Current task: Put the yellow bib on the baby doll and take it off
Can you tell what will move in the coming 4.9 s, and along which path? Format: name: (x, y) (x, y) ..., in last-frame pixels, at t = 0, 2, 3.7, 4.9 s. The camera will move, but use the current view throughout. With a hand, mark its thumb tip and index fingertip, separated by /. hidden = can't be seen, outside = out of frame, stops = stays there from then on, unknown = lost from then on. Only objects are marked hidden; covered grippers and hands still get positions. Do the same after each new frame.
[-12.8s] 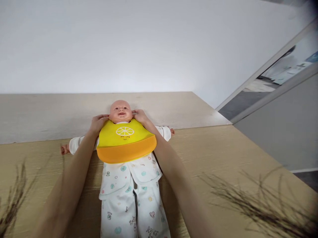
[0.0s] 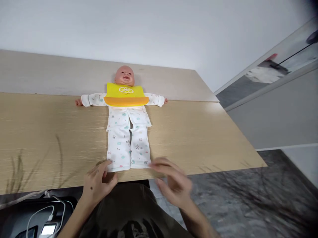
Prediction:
baby doll in white pajamas: (128, 114) (128, 114) (127, 120) (125, 174)
yellow bib with orange pocket: (126, 96) (126, 96) (125, 98) (125, 155)
left hand: (114, 170)/(111, 163) (108, 163)/(109, 151) (113, 79)/(115, 81) (116, 123)/(114, 113)
right hand: (156, 188)/(152, 179) (146, 162)/(141, 154) (136, 79)/(133, 84) unknown

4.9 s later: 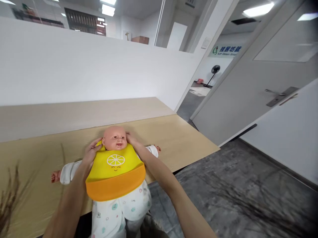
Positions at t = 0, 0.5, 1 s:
baby doll in white pajamas: (118, 188) (117, 180) (117, 180)

